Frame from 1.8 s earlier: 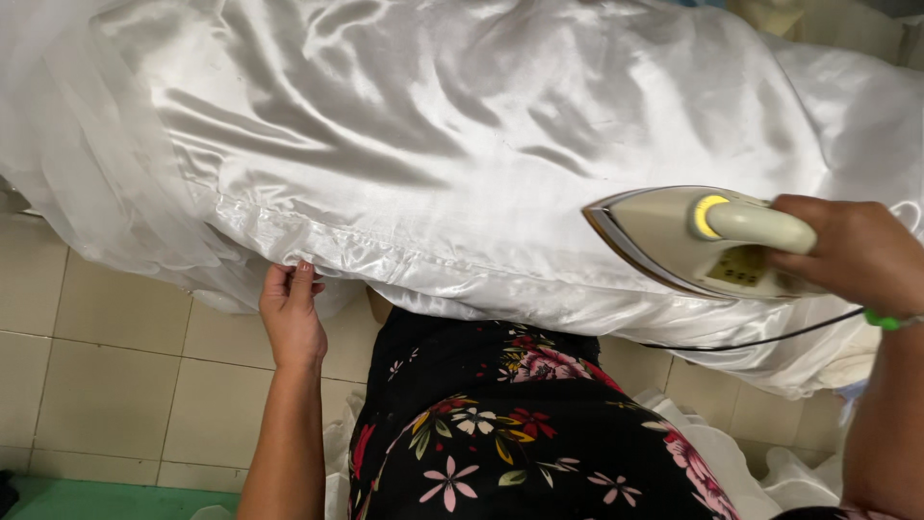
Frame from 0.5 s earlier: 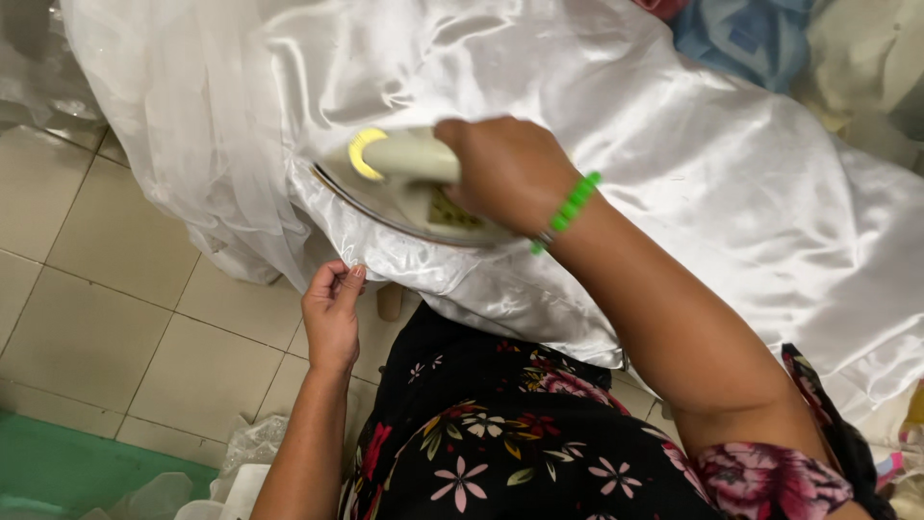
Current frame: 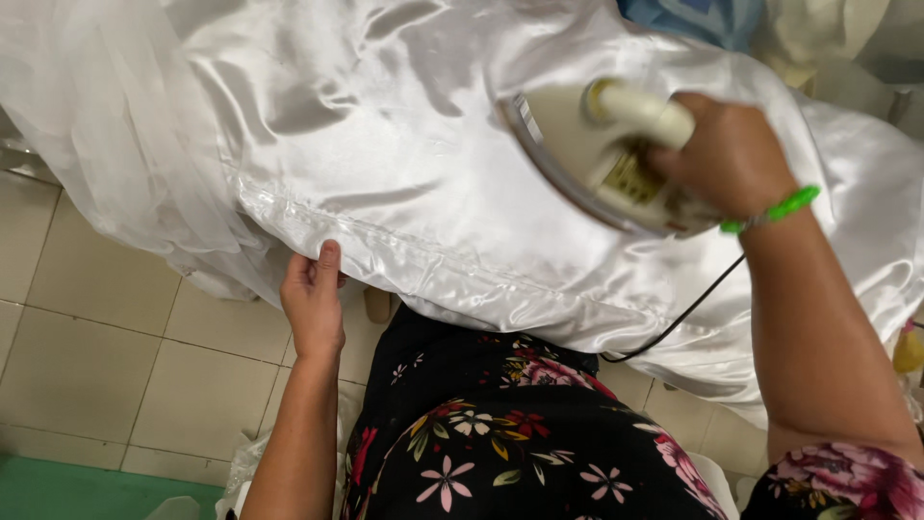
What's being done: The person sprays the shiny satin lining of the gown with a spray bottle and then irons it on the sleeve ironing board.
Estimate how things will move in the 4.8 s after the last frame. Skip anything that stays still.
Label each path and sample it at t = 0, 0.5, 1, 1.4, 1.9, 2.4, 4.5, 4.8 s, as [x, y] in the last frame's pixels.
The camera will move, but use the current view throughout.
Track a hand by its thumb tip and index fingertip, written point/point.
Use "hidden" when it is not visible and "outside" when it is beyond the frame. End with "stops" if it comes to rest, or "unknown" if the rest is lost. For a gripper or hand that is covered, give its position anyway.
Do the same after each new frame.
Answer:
cream electric iron: [614, 159] [605, 276] [762, 158] [601, 278] [708, 185] [769, 194] [862, 154] [806, 288]
white satin gown with tulle: [426, 173] [451, 168] [452, 166] [443, 175] [451, 170] [458, 169] [450, 181] [458, 164]
left hand: [331, 253]/[336, 255] [328, 264]/[324, 256] [295, 261]/[284, 250] [143, 291]/[147, 320] [211, 216]/[160, 206] [233, 258]/[181, 256] [207, 342]/[195, 314] [274, 283]/[287, 298]
right hand: [656, 166]/[666, 139] [669, 302]/[667, 276] [813, 163]/[830, 146] [653, 315]/[644, 271] [769, 203]/[781, 178] [820, 212]/[833, 187] outside [868, 326]/[887, 299]

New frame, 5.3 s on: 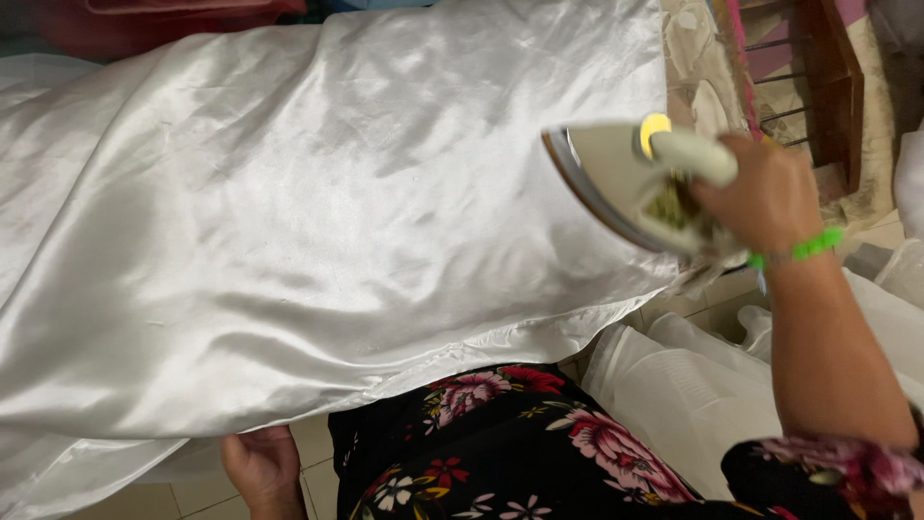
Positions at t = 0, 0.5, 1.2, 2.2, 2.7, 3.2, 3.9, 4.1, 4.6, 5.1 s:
cream electric iron: [642, 188] [642, 128] [621, 57] [538, 54] [492, 277] [399, 93] [332, 246] [273, 131] [252, 230] [313, 80]
white satin gown with tulle: [303, 238] [306, 234] [298, 228] [262, 233] [239, 234] [220, 251] [193, 277] [191, 285] [170, 304] [189, 279]
left hand: [234, 420]/[221, 390] [306, 405]/[324, 425] [307, 395]/[329, 407] [312, 386]/[319, 427] [310, 388]/[318, 425] [310, 393]/[316, 430] [315, 402]/[321, 440] [319, 403]/[326, 440] [324, 405]/[326, 445] [318, 394]/[318, 437]
right hand: [704, 193]/[712, 168] [688, 131]/[705, 116] [659, 32]/[688, 59] [587, 41]/[583, 6] [545, 304]/[520, 272] [451, 69]/[440, 46] [396, 236]/[353, 203] [324, 105]/[306, 82] [306, 202]/[293, 188] [356, 54]/[343, 31]

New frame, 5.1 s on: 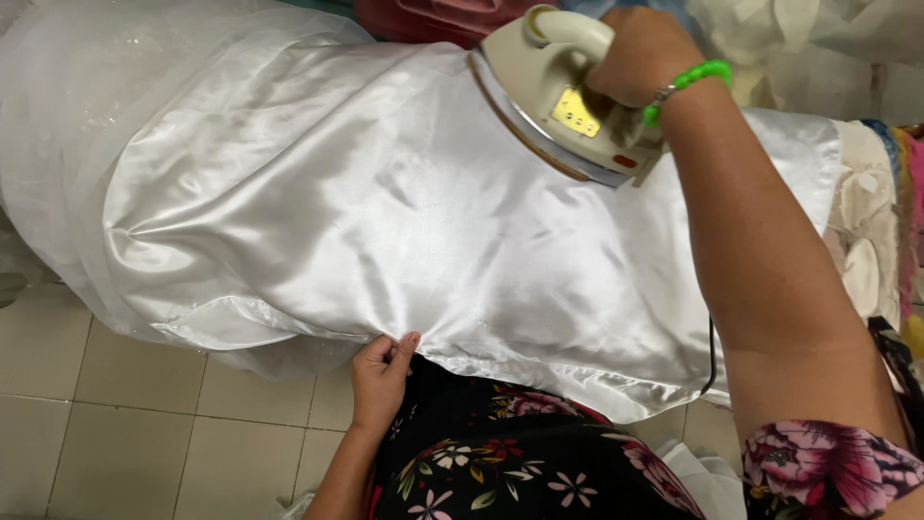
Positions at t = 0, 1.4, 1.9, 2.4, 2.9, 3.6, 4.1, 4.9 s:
cream electric iron: [556, 98] [744, 273] [711, 294] [760, 233] [706, 286] [729, 141] [600, 110] [742, 133]
white satin gown with tulle: [375, 202] [441, 221] [426, 217] [417, 214] [409, 212] [386, 206] [438, 193] [458, 194]
left hand: [417, 343]/[400, 379] [383, 383]/[360, 416] unknown
right hand: [605, 92]/[598, 73] [794, 296]/[798, 270] [764, 320]/[768, 295] [807, 259]/[803, 235] [762, 310]/[760, 294] [779, 153]/[773, 128] [644, 116]/[634, 98] [790, 142]/[795, 120]

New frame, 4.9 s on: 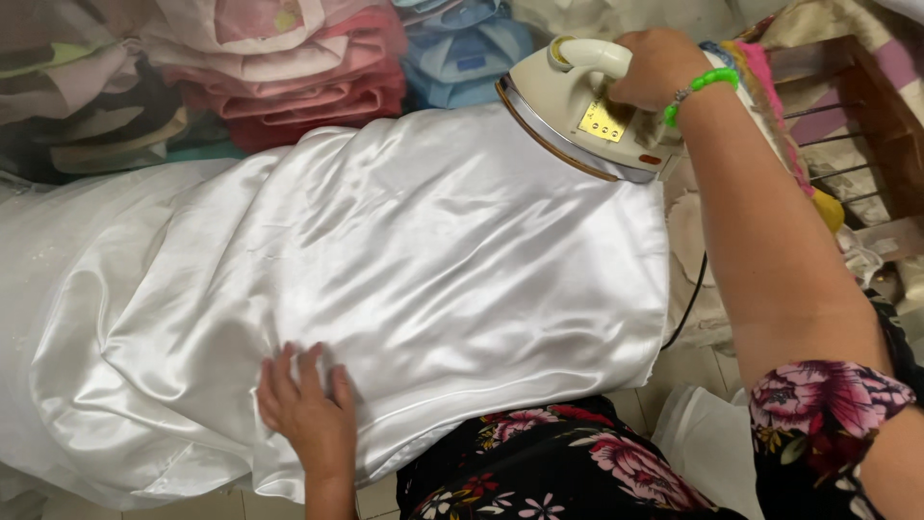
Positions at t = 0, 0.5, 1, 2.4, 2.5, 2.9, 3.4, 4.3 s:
cream electric iron: [580, 111] [604, 302] [590, 139] [396, 272] [381, 262] [321, 192] [308, 282] [377, 163]
white satin gown with tulle: [318, 296] [332, 297] [324, 305] [212, 353] stops
left hand: [346, 373]/[325, 358] [481, 416]/[494, 390] [473, 416]/[488, 361] [454, 394]/[445, 373] [452, 392]/[445, 372] [453, 393]/[444, 373] [456, 391]/[446, 372] [452, 395]/[441, 378]
right hand: [619, 104]/[618, 82] [665, 312]/[648, 295] [634, 139]/[630, 119] [434, 254]/[417, 246] [415, 240]/[403, 234] [348, 180]/[338, 170] [333, 262]/[318, 255] [409, 147]/[403, 137]

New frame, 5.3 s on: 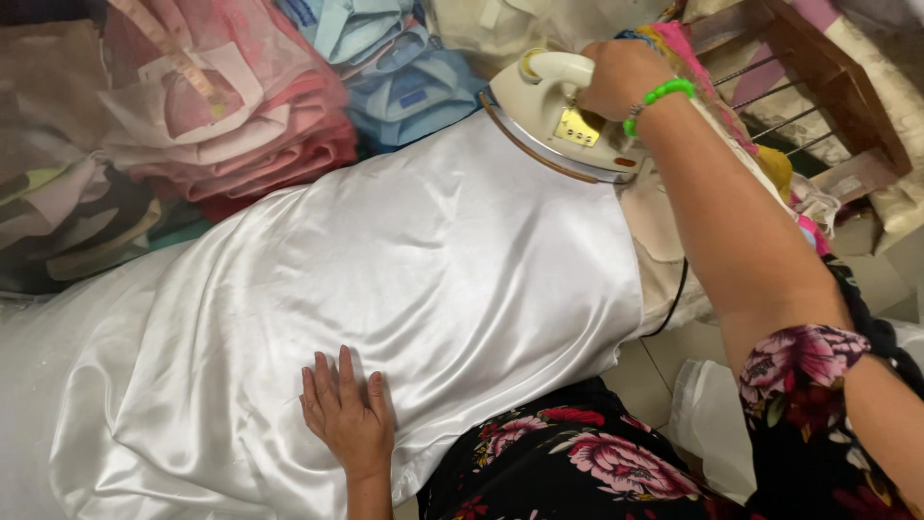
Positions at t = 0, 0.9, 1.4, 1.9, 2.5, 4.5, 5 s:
cream electric iron: [557, 118] [749, 164] hidden hidden hidden [780, 90] [790, 97]
white satin gown with tulle: [296, 339] [322, 321] [304, 347] [316, 359] [316, 357] [381, 317] [366, 336]
left hand: [375, 381]/[346, 359] [377, 379]/[354, 363] [367, 374]/[367, 377] [361, 367]/[362, 370] [498, 323]/[482, 289] [381, 487]/[368, 475] [451, 449]/[422, 412]
right hand: [590, 108]/[589, 89] [795, 167]/[788, 144] unknown

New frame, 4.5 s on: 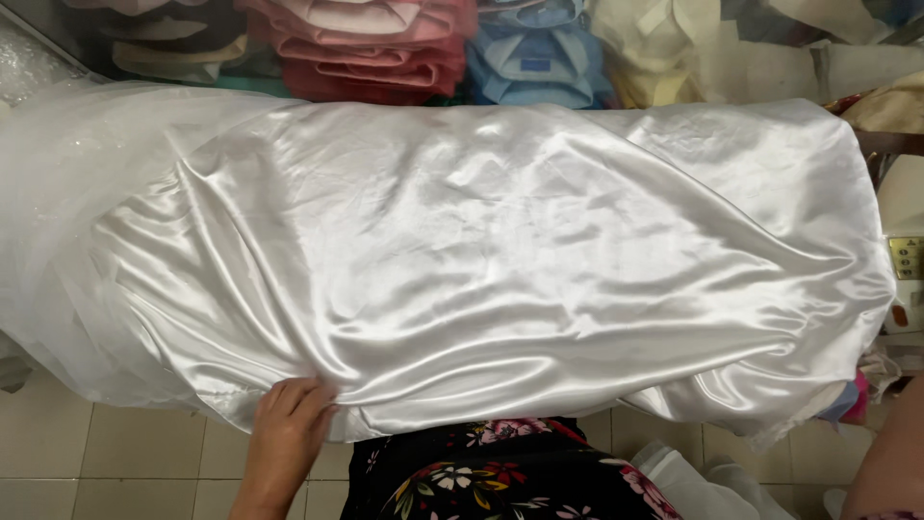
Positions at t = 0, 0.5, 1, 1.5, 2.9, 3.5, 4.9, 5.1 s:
cream electric iron: [904, 238] [913, 251] [923, 264] [560, 242] [421, 156] [409, 282] [340, 174] [314, 238]
white satin gown with tulle: [419, 260] [406, 272] [373, 267] [355, 272] [355, 272] [355, 272] [320, 281] [324, 300]
left hand: [340, 414]/[334, 398] [422, 413]/[414, 367] [466, 379]/[495, 359] [479, 374]/[500, 363] [471, 382]/[477, 376] [415, 379]/[407, 372] [172, 281]/[174, 290] [166, 286]/[168, 292]

